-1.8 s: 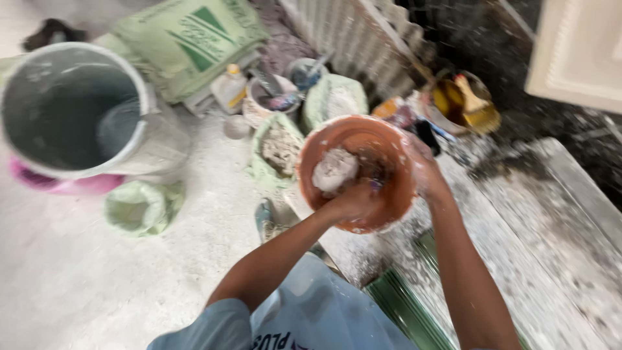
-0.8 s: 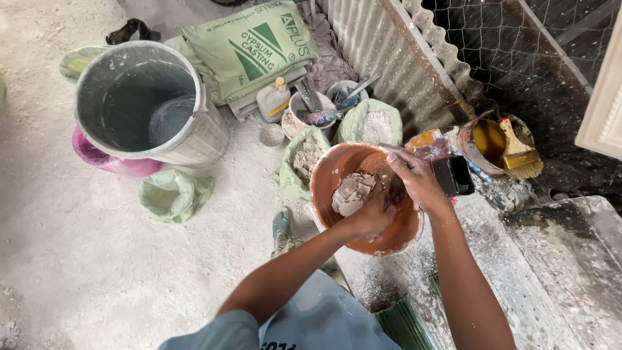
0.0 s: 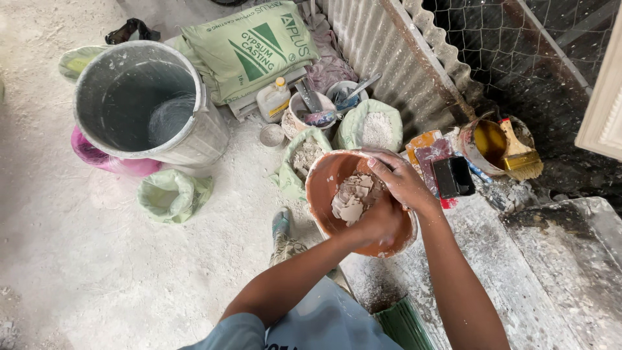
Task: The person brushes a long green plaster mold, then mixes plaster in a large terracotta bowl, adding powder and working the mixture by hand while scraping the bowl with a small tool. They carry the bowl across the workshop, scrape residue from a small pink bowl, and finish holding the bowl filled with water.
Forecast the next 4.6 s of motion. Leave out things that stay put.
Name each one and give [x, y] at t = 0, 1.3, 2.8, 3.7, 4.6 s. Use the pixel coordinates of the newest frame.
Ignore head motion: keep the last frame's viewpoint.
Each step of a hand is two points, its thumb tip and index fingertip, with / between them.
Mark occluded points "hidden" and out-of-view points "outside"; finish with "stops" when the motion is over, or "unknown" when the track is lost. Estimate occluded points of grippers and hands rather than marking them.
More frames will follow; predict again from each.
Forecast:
terracotta bowl: [362, 202] [360, 199] [363, 185] [387, 201] [383, 198]
purple-handled scraper: hidden [383, 204] [339, 179] [392, 207] [404, 212]
left hand: [397, 206]/[397, 198] [385, 228]/[383, 220] [315, 182]/[313, 177] [372, 221]/[379, 204] [381, 210]/[394, 205]
right hand: [372, 161]/[365, 153] [381, 160]/[374, 154] [398, 140]/[395, 138] [431, 173]/[431, 166] [421, 182]/[423, 163]

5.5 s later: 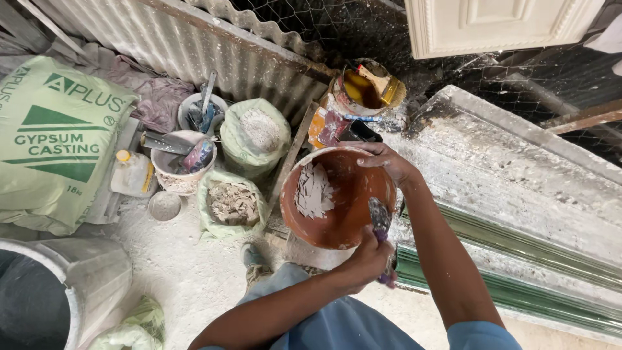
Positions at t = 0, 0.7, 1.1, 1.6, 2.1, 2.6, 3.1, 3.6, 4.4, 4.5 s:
terracotta bowl: [338, 197] [320, 191] [307, 189] [249, 142] [231, 148] [228, 158] [225, 167] [223, 168] [271, 146] [278, 148]
purple-handled scraper: [381, 233] [353, 203] [288, 205] hidden hidden hidden hidden hidden [216, 217] [213, 202]
left hand: [390, 240]/[381, 227] [348, 234]/[340, 210] [274, 222]/[278, 202] [262, 172]/[258, 158] [251, 172]/[242, 156] [250, 182]/[235, 165] [248, 190]/[230, 169] [256, 186]/[239, 158] [227, 217]/[223, 219] [224, 206]/[220, 205]
right hand: [360, 165]/[345, 145] [345, 165]/[340, 144] [350, 190]/[349, 149] [288, 186]/[277, 150] [268, 181]/[249, 152] [264, 196]/[248, 169] [268, 196]/[254, 189] [269, 198]/[252, 189] [319, 162]/[316, 155] [325, 164]/[323, 152]

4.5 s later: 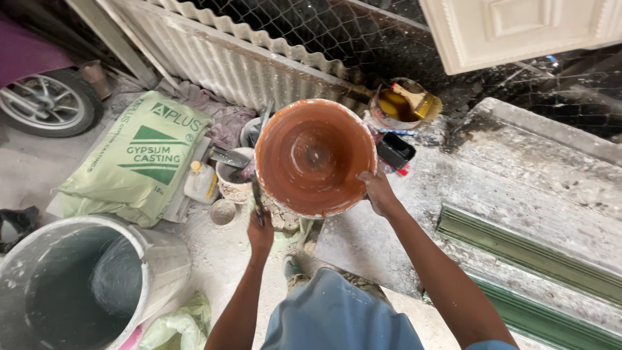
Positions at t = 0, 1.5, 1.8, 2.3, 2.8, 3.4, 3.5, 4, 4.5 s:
terracotta bowl: [316, 157] [384, 209] [405, 232] [332, 225] [279, 189] [298, 173] [309, 177] [375, 226] [374, 238]
purple-handled scraper: [258, 202] [314, 149] [352, 150] [366, 158] stops
left hand: [266, 206]/[264, 207] [310, 167]/[310, 164] [358, 166]/[354, 150] [291, 214]/[308, 206] [276, 265]/[238, 245] [303, 210]/[291, 191] [266, 200]/[247, 181] [323, 182]/[340, 197] [412, 94]/[404, 104]
right hand: [359, 173]/[358, 163] [426, 216]/[432, 199] [453, 238]/[446, 231] [403, 194]/[387, 189] [332, 172]/[310, 171] [352, 174]/[333, 170] [369, 166]/[352, 158] [423, 232]/[421, 211] [417, 228]/[413, 210]

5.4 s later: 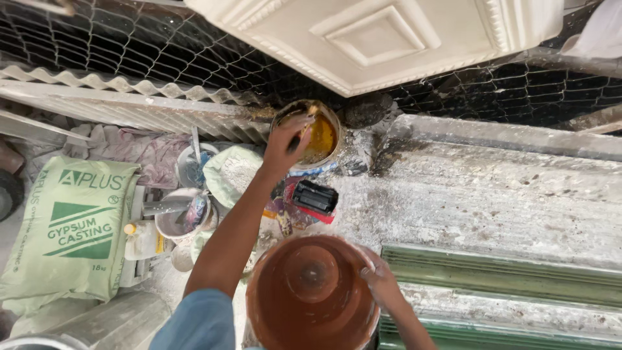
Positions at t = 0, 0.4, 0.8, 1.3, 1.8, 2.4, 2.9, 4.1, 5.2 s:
terracotta bowl: [313, 294] [313, 276] [296, 273] [289, 286] [273, 282] [260, 297] [262, 287] [267, 280] [263, 301]
wide wooden-handled paintbrush: [299, 124] [248, 155] [266, 306] [270, 312] [273, 316] [289, 320] [305, 325] [259, 315] [287, 323]
left hand: [309, 128]/[311, 117] [244, 147]/[248, 131] [283, 305]/[287, 284] [287, 277]/[283, 259] [267, 297]/[264, 291] [274, 282]/[270, 277] [293, 299]/[275, 290] [259, 293]/[251, 292] [291, 299]/[286, 287]
right hand: [361, 270]/[356, 247] [361, 288]/[355, 288] [346, 309]/[353, 265] [339, 329]/[339, 281] [334, 292]/[319, 255] [321, 294]/[300, 257] [315, 285]/[305, 248] [321, 282]/[310, 243] [307, 291]/[297, 257]

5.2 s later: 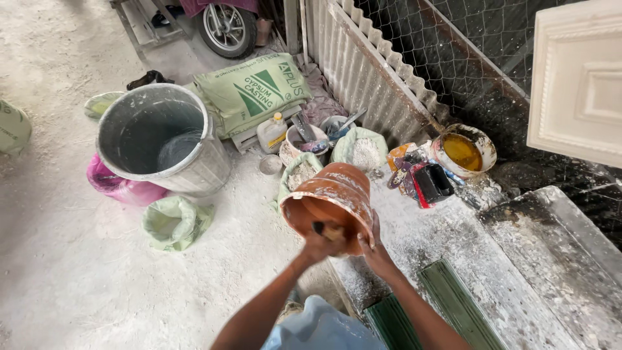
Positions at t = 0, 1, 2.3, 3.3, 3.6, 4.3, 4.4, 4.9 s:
wide wooden-handled paintbrush: [330, 231] [342, 225] [352, 228] [340, 214] [346, 223] [347, 219] [335, 200] [342, 215]
left hand: [340, 228]/[341, 221] [361, 216]/[359, 214] [354, 233]/[358, 227] [348, 219]/[342, 226] [366, 217]/[363, 209] [332, 200]/[333, 198] [326, 198]/[325, 196] [330, 215]/[325, 208]
right hand: [358, 233]/[376, 206] [355, 184]/[347, 173] [335, 176]/[328, 166] [345, 162]/[338, 160] [345, 167]/[342, 167] [325, 159]/[321, 158] [324, 160]/[320, 159] [330, 158]/[328, 157]

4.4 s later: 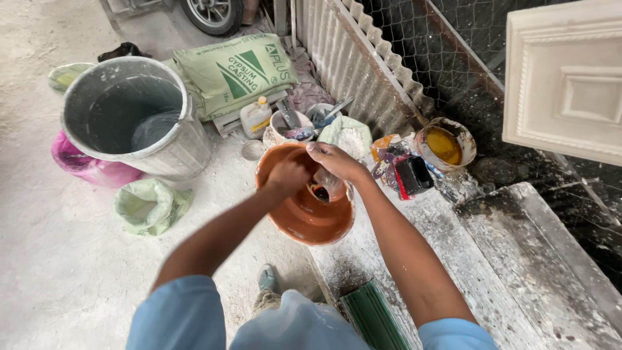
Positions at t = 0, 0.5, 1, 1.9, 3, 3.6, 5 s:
terracotta bowl: [305, 193] [304, 194] [305, 197] [313, 204] [307, 201] [306, 197] [371, 245]
wide wooden-handled paintbrush: [317, 189] [323, 204] [322, 217] [322, 194] [329, 219] [319, 203] [352, 140]
left hand: [308, 186]/[307, 184] [311, 204]/[307, 196] [316, 220]/[315, 214] [328, 203]/[321, 207] [322, 218]/[315, 216] [331, 213]/[332, 205] [358, 149]/[362, 146]
right hand: [308, 147]/[303, 147] [314, 146]/[311, 145] [316, 149]/[312, 148] [330, 164]/[320, 159] [324, 160]/[315, 153] [325, 155]/[318, 150] [395, 282]/[394, 278]

